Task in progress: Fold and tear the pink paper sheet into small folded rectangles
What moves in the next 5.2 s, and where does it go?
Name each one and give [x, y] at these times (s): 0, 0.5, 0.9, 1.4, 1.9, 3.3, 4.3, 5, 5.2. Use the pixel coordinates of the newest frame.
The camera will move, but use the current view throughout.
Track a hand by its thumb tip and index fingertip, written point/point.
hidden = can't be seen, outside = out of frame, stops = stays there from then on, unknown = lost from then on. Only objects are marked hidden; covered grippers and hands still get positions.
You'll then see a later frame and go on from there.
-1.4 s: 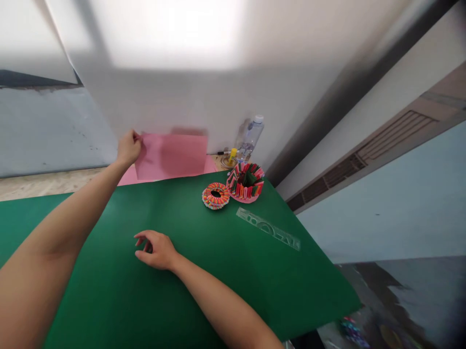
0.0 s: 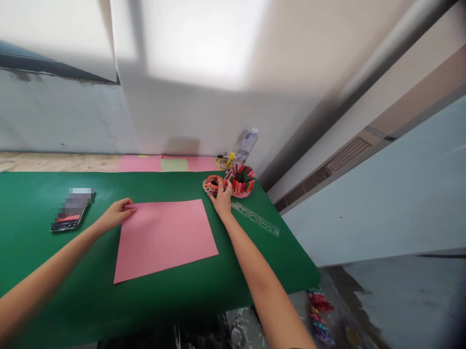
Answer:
pink paper sheet: [165, 238] [177, 232] [172, 232] [171, 217] [167, 224] [171, 224] [179, 223] stops
left hand: [137, 210]/[131, 212] [147, 207]/[144, 208] [147, 206]/[146, 208] [140, 199]/[138, 200] [134, 206]/[133, 200] [165, 203]/[165, 200] [170, 210]/[170, 210] stops
right hand: [211, 193]/[218, 179] [201, 192]/[207, 178] [188, 164]/[184, 169] [207, 212]/[214, 199] [205, 229]/[215, 221] [184, 201]/[194, 191] [183, 213]/[189, 202] stops

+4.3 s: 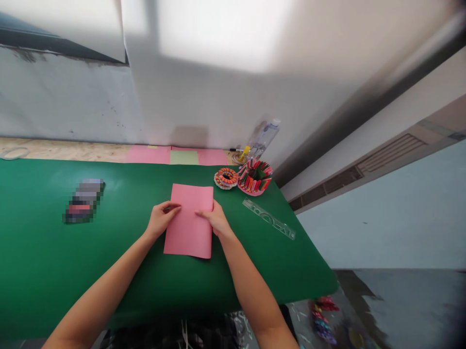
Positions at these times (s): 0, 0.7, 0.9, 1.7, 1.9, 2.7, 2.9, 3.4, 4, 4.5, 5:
pink paper sheet: [190, 221] [190, 221] [190, 221] [183, 217] [181, 216] stops
left hand: [181, 207]/[180, 206] [181, 208]/[180, 206] [181, 208]/[180, 205] [174, 203]/[173, 200] [173, 202]/[171, 199] [169, 203]/[171, 203] [169, 204]/[173, 203] [183, 216]/[178, 200] [183, 216]/[181, 200] [185, 216]/[180, 201] [180, 216]/[180, 199]
right hand: [195, 211]/[200, 199] [195, 211]/[199, 200] [195, 211]/[199, 200] [199, 210]/[202, 205] [201, 209]/[203, 204] [198, 211]/[193, 210] [197, 211]/[190, 209] [193, 218]/[185, 212] [180, 207]/[199, 194] [178, 198]/[201, 187] [176, 236]/[199, 212]

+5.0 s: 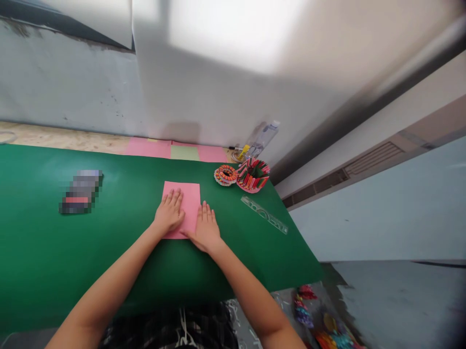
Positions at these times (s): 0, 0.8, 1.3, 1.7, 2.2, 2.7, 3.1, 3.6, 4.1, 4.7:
clear plastic stencil ruler: [264, 214] [264, 214] [264, 214] [264, 214] [264, 214] [263, 219] [260, 235] [193, 216] [137, 184] [147, 187]
right hand: [179, 228]/[201, 206] [172, 236]/[188, 213] [182, 188]/[198, 182] [182, 196]/[202, 187] [181, 277]/[201, 243] [265, 222]/[263, 215] [260, 240]/[266, 237] [193, 223]/[194, 209] [157, 231]/[173, 203] [181, 209]/[177, 198]

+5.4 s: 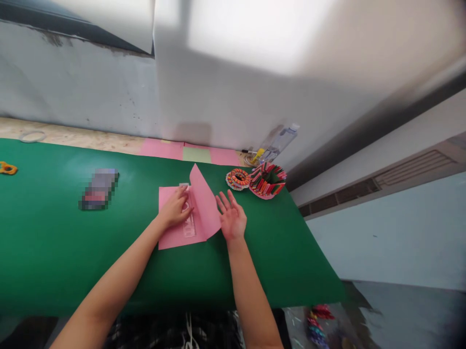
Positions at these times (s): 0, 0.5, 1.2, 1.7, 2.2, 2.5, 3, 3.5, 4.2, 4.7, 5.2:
pink paper sheet: [191, 210] [182, 217] [197, 211] [201, 213] stops
clear plastic stencil ruler: [186, 209] [190, 209] [194, 209] stops
right hand: [232, 201]/[227, 192] [170, 199]/[180, 172] [216, 190]/[215, 184] [229, 201]/[227, 199] [229, 199]/[228, 198] [228, 200]/[227, 199] [227, 202]/[225, 201] [228, 202]/[226, 202] [228, 204]/[226, 204] [227, 207]/[224, 207] [226, 210]/[223, 209]

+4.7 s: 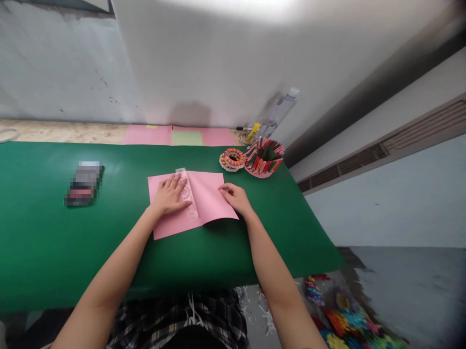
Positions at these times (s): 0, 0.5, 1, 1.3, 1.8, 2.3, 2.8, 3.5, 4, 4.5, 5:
left hand: [189, 200]/[185, 179] [190, 200]/[185, 179] [190, 200]/[185, 179] [190, 201]/[186, 179] [189, 207]/[188, 183] [190, 208]/[188, 183] stops
right hand: [221, 190]/[218, 190] [220, 193]/[217, 193] [220, 197]/[216, 197] [222, 198]/[221, 192] [224, 197]/[223, 194] [224, 197]/[223, 194] [224, 197]/[223, 193] [223, 196]/[222, 193] [224, 196]/[223, 193] [224, 199]/[223, 198] [226, 212]/[224, 212]

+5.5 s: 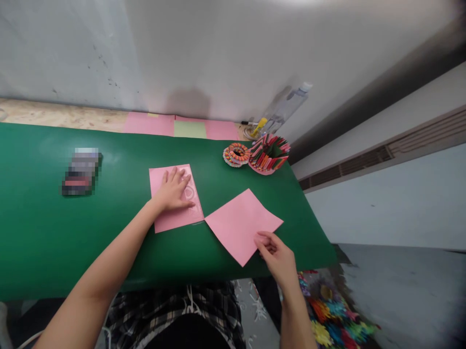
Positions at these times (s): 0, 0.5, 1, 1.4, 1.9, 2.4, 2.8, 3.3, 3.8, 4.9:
pink paper half sheet: [244, 225] [269, 235] [200, 196] [199, 220] [185, 185] stops
clear plastic stencil ruler: [189, 193] [189, 194] [189, 188] [190, 182] hidden hidden hidden hidden hidden hidden
left hand: [194, 203]/[190, 175] [194, 204]/[189, 174] [165, 168]/[181, 172] [196, 210]/[203, 203] [183, 179]/[183, 173] [185, 182]/[183, 173] stops
right hand: [256, 240]/[257, 234] [294, 244]/[313, 230] [219, 183]/[219, 175] [207, 187]/[204, 188] [201, 182]/[200, 179] [198, 184]/[198, 179] [198, 185]/[198, 180] stops

